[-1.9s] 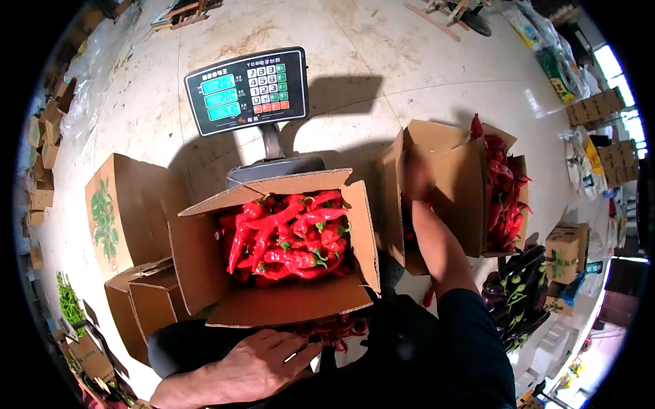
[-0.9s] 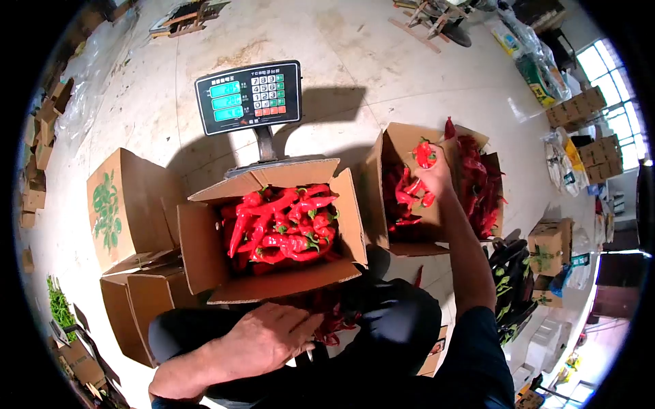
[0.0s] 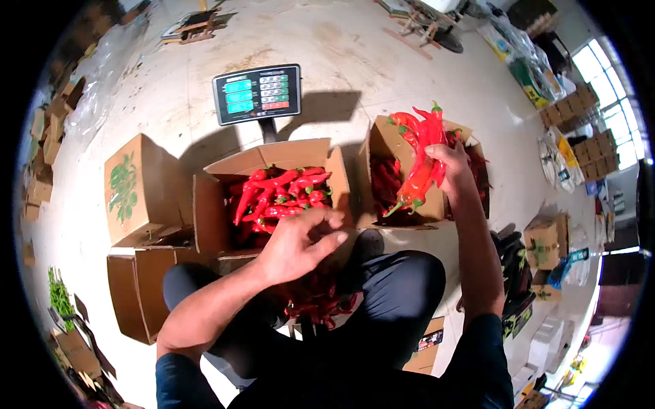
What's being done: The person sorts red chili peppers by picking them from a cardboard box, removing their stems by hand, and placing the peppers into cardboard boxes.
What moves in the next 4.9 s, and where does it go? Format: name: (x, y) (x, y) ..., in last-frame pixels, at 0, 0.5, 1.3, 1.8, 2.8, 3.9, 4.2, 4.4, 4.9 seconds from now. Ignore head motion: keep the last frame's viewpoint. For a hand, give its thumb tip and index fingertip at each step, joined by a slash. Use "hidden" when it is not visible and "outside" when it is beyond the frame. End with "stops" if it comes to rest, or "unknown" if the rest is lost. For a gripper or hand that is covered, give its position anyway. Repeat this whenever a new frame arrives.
bunch of red chili peppers: (424, 151) (316, 123) (333, 129) (341, 134) (282, 167) (316, 146) (316, 150) stops
brownish red chili pepper: (411, 188) (285, 167) (247, 167) (251, 174) hidden hidden hidden hidden hidden
orange-red chili pepper: hidden (287, 118) (308, 119) (313, 121) (258, 172) (257, 186) (261, 187) (263, 189) (261, 210)
red chili pepper: hidden hidden (299, 95) (304, 97) (249, 140) (284, 123) (283, 125) stops
long red chili pepper: hidden hidden (335, 155) (340, 152) (274, 189) (314, 168) (315, 172) stops
curved red chili pepper: hidden hidden (341, 88) (347, 86) (278, 131) (317, 107) (315, 110) (314, 111) (313, 114)
slender red chili pepper: hidden hidden (329, 206) (336, 208) (293, 231) (317, 221) stops
left hand: (341, 240)/(338, 219) (278, 189)/(278, 160) (231, 164)/(247, 138) (234, 162)/(264, 153) (248, 173)/(254, 157) (267, 194)/(261, 175) (274, 197)/(256, 191) (275, 202)/(258, 193) (274, 221)/(259, 211)
right hand: (430, 148)/(424, 125) (311, 124)/(306, 92) (342, 121)/(326, 104) (351, 123)/(331, 105) (275, 180)/(270, 130) (323, 147)/(304, 133) (323, 153)/(304, 134) (321, 155)/(303, 138) (322, 159)/(304, 134)

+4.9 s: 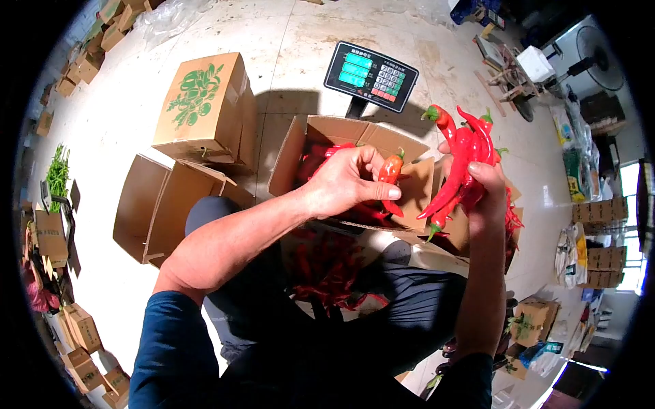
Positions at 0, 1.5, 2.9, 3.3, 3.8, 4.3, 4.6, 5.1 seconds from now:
bunch of red chili peppers: (465, 158) (427, 162) (456, 168) (455, 168) (450, 167) (460, 157) (479, 160) (479, 162)
red chili pepper: (447, 126) (382, 144) (390, 151) (384, 167) hidden hidden hidden hidden
long red chili pepper: (455, 174) (398, 177) (438, 186) (437, 184) (419, 182) (411, 163) (390, 134) (397, 147)
curved red chili pepper: (479, 131) (434, 126) (465, 128) (463, 128) (454, 130) (457, 128) (486, 126) (485, 129)
slender red chili pepper: (441, 215) (416, 211) (439, 214) (437, 214) (442, 214) (441, 210) (452, 210) (453, 209)
left hand: (398, 194)/(384, 180) (393, 148)/(393, 127) (402, 167)/(389, 158) (403, 161)/(389, 166) (399, 172)/(398, 171) (407, 185)/(419, 149) (386, 131)/(406, 129) (389, 140)/(405, 144)
right hand: (479, 166)/(455, 139) (426, 152)/(420, 134) (469, 159)/(452, 135) (467, 158)/(448, 136) (449, 159)/(445, 138) (449, 151)/(445, 146) (481, 152)/(467, 147) (481, 155)/(471, 139)

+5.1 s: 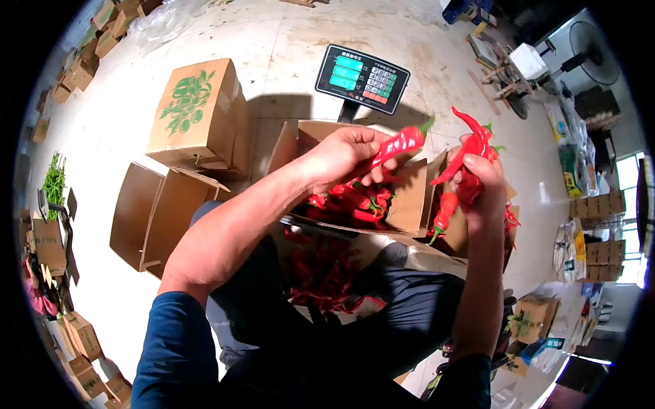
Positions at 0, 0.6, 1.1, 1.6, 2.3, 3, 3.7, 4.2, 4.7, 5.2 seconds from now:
bunch of red chili peppers: (471, 164) (423, 161) (410, 155) (425, 153) (484, 167) (471, 165) (461, 163) (451, 174) (419, 171) hidden
curved red chili pepper: (476, 130) (411, 141) (393, 159) (393, 151) (392, 137) (382, 131) hidden hidden hidden hidden
tapered red chili pepper: (456, 164) (414, 154) (411, 140) (411, 160) (474, 172) (448, 161) (417, 154) (385, 143) hidden hidden
short red chili pepper: hidden (440, 158) (427, 158) (442, 148) (506, 156) (491, 160) (467, 158) (456, 164) (430, 148) (406, 149)
slender red chili pepper: (445, 212) (423, 208) hidden hidden (455, 203) (457, 202) (446, 208) (432, 202) (415, 208) (423, 202)
left hand: (378, 144)/(395, 147) (404, 179)/(409, 142) (393, 153)/(397, 148) (396, 183)/(398, 168) (372, 137)/(379, 127) (367, 134)/(373, 122) (385, 169)/(381, 136) (381, 151)/(394, 144) (411, 192)/(411, 149) (389, 168)/(398, 160)
right hand: (473, 156)/(462, 140) (409, 156)/(414, 145) (402, 141)/(402, 142) (421, 132)/(420, 139) (490, 144)/(484, 145) (466, 149)/(462, 131) (434, 150)/(435, 149) (479, 122)/(445, 134) (422, 116)/(412, 147) (420, 143)/(408, 128)

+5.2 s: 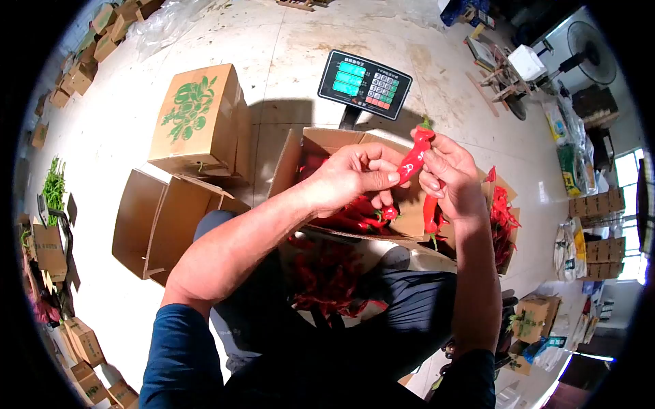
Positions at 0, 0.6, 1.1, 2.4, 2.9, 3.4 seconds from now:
slender red chili pepper: (430, 210) (437, 204) (429, 189) (419, 185) stops
left hand: (398, 177)/(406, 168) (398, 164)/(404, 165) (417, 200)/(429, 204) (419, 215)/(407, 200) (412, 203)/(425, 200) (410, 209)/(418, 200)
right hand: (427, 152)/(415, 137) (482, 128)/(449, 134) (506, 129)/(456, 121) (438, 153)/(427, 151) (439, 167)/(434, 159) (442, 170)/(435, 159)

